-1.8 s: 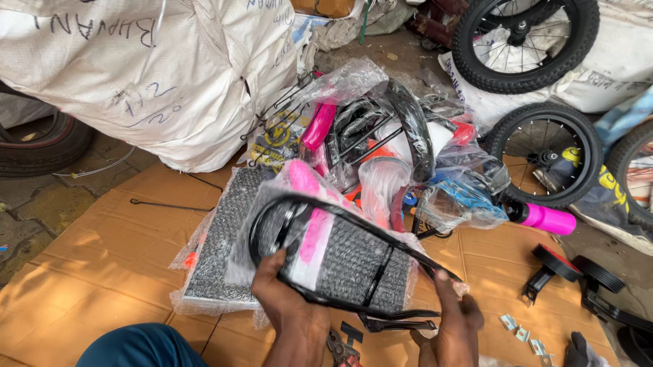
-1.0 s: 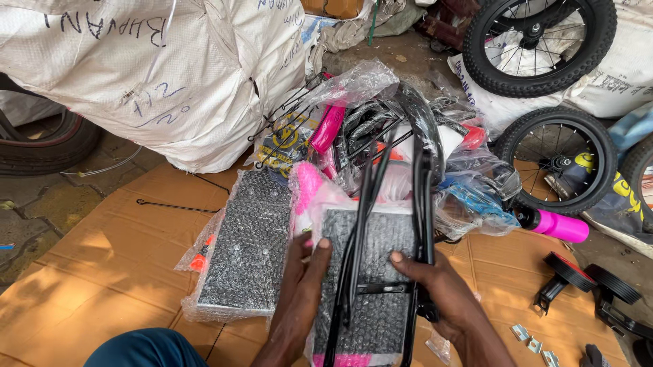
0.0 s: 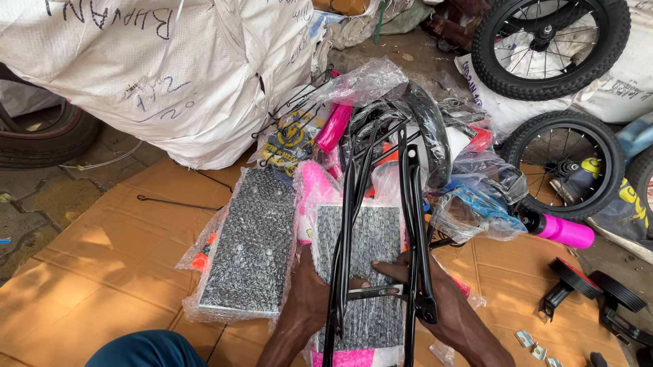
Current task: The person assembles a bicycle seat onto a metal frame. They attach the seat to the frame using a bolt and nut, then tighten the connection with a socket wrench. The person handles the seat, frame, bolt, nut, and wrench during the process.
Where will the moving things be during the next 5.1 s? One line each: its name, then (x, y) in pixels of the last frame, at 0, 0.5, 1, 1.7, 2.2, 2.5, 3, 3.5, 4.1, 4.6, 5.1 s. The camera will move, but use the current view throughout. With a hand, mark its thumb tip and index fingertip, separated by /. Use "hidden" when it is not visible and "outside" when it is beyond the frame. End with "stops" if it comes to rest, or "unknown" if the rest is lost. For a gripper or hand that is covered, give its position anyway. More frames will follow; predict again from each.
black metal carrier frame: (377, 273) (396, 303) (392, 300) (394, 293) (395, 293) (395, 291) (391, 285) (397, 290) (420, 302) (398, 299) (408, 302)
bubble-wrapped pink and white seat pad: (358, 278) (365, 295) (355, 291) (355, 286) (358, 288) (360, 286) (363, 284) (371, 288) (370, 291) (364, 290) (364, 290)
small silver nut: hidden (386, 299) (377, 284) (380, 283) (383, 282) (381, 282) (485, 278) hidden hidden hidden hidden
left hand: (369, 283)/(336, 244) (370, 297)/(344, 260) (359, 286)/(336, 257) (362, 284)/(333, 257) (359, 285)/(334, 259) (358, 284)/(335, 260) (363, 288)/(334, 255) (353, 271)/(334, 247) (344, 277)/(340, 253) (334, 272)/(339, 256) (339, 276)/(338, 250)
right hand: (403, 294)/(390, 262) (398, 306)/(396, 293) (371, 306)/(377, 303) (389, 292)/(380, 275) (379, 295)/(380, 274) (380, 289)/(386, 280) (481, 264)/(473, 256) (436, 268)/(430, 256) (379, 299)/(366, 285) (371, 322)/(361, 318) (364, 301)/(359, 283)

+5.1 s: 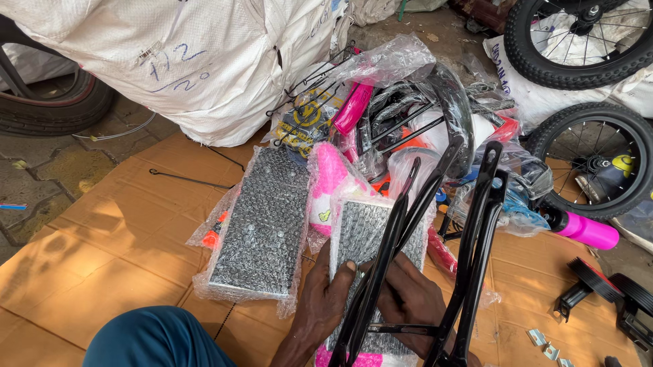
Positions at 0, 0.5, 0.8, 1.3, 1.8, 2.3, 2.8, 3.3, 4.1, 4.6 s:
black metal carrier frame: (420, 294) (418, 292) (414, 289) (409, 284) (411, 285) (409, 286) (411, 281) (387, 260) (376, 249) (368, 254)
bubble-wrapped pink and white seat pad: (375, 278) (376, 279) (374, 279) (371, 277) (372, 279) (371, 278) (372, 276) (370, 271) (359, 263) (353, 267)
left hand: (350, 261)/(350, 235) (346, 265)/(347, 239) (345, 262)/(345, 240) (344, 258)/(336, 233) (345, 258)/(337, 234) (343, 260)/(335, 237) (345, 260)/(338, 235) (338, 259)/(346, 233) (324, 255)/(326, 229) (319, 260)/(322, 232)
right hand: (374, 289)/(370, 270) (369, 292)/(370, 269) (368, 285)/(368, 267) (364, 279)/(372, 264) (362, 282)/(364, 264) (360, 282)/(368, 261) (389, 264)/(389, 256) (440, 249)/(432, 242) (395, 301)/(414, 294) (381, 291)/(387, 285)

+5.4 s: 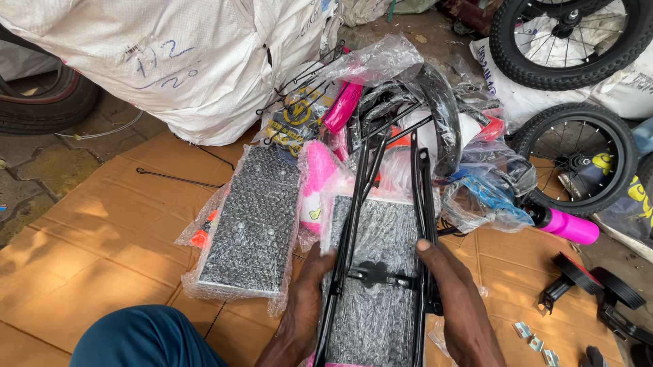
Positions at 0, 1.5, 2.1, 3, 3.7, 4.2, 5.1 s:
black metal carrier frame: (384, 265) (379, 274) (373, 274) (358, 261) (347, 261) (349, 266) (352, 273)
bubble-wrapped pink and white seat pad: (372, 280) (364, 284) (361, 285) (347, 266) (339, 273) (343, 282) (344, 292)
left hand: (324, 246)/(337, 246) (360, 248)/(334, 235) (343, 246)/(300, 237) (334, 244)/(333, 224) (311, 235)/(315, 229) (316, 238)/(330, 231) (317, 244)/(328, 243)
right hand: (426, 247)/(422, 246) (414, 265)/(438, 230) (399, 250)/(396, 259) (432, 240)/(390, 240) (440, 285)/(415, 300) (388, 280)/(376, 273) (436, 319)/(434, 303)

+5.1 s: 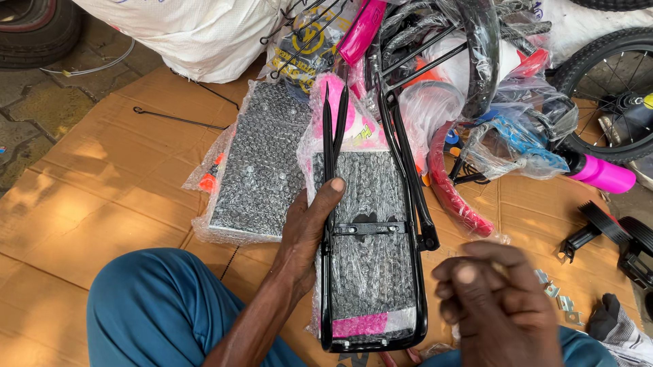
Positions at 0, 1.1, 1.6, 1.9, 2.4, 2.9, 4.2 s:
black metal carrier frame: (371, 218) (357, 183) (356, 185) (356, 185) (359, 187) (358, 188) (367, 198)
bubble-wrapped pink and white seat pad: (362, 236) (348, 199) (347, 202) (347, 202) (350, 205) (349, 206) (358, 210)
small silver nut: hidden (344, 193) (337, 196) (337, 197) (342, 199) (342, 202) (344, 208)
left hand: (337, 186)/(345, 188) (323, 160)/(325, 158) (322, 163)/(317, 159) (321, 164)/(324, 162) (325, 164)/(327, 163) (327, 168)/(323, 164) (329, 169)/(335, 163)
right hand: (459, 264)/(458, 248) (343, 208)/(346, 190) (339, 208)/(339, 188) (342, 209)/(339, 191) (341, 210)/(347, 197) (340, 211)/(348, 205) (393, 220)/(384, 224)

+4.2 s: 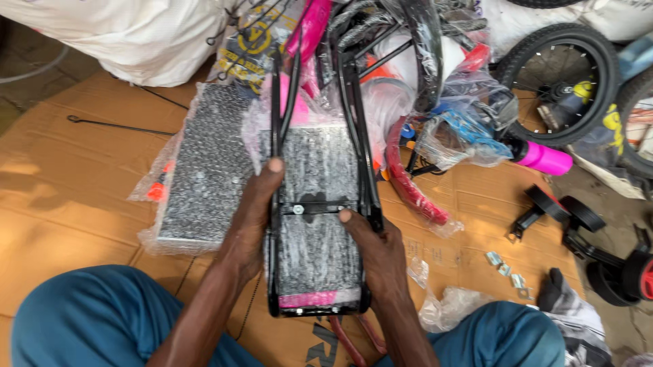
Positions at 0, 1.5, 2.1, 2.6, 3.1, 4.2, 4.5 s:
left hand: (275, 170)/(287, 164) (293, 185)/(289, 177) (295, 185)/(291, 174) (298, 188)/(293, 174) (296, 186)/(291, 175) (285, 185)/(298, 183) (291, 187)/(294, 180)
right hand: (346, 217)/(341, 222) (294, 217)/(310, 207) (294, 217)/(313, 212) (302, 213)/(309, 216) (303, 213)/(311, 212) (403, 183)/(406, 184) (398, 189)/(384, 201)

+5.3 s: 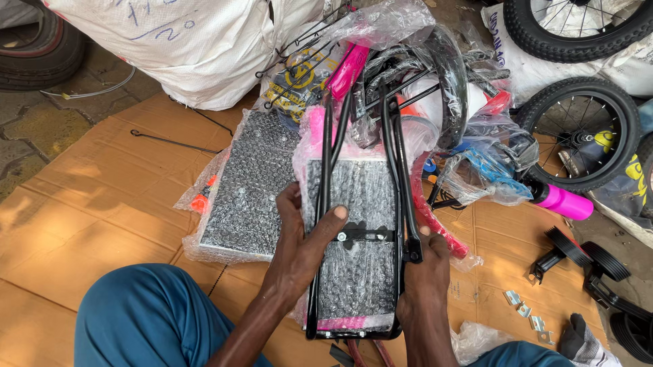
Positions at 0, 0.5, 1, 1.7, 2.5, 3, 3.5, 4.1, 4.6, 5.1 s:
black metal carrier frame: (362, 222) (342, 243) (325, 248) (363, 269) stops
bubble-wrapped pink and white seat pad: (352, 239) (335, 250) (345, 252) (369, 256) (376, 260) stops
small silver nut: hidden hidden hidden (397, 245) (371, 249) stops
small silver nut: (341, 236) (325, 263) hidden hidden hidden hidden hidden hidden hidden hidden
left hand: (339, 214)/(297, 185) (364, 250)/(361, 197) (374, 227)/(325, 199) (352, 276)/(340, 244) (354, 278)/(347, 249) stops
right hand: (427, 226)/(410, 233) (406, 223)/(394, 233) (504, 192)/(498, 199) (391, 250)/(392, 240) (372, 254)/(374, 243) (369, 254)/(372, 245) (364, 259)/(378, 253) (366, 260)/(378, 257) (364, 253)/(373, 250) (362, 254)/(372, 250)

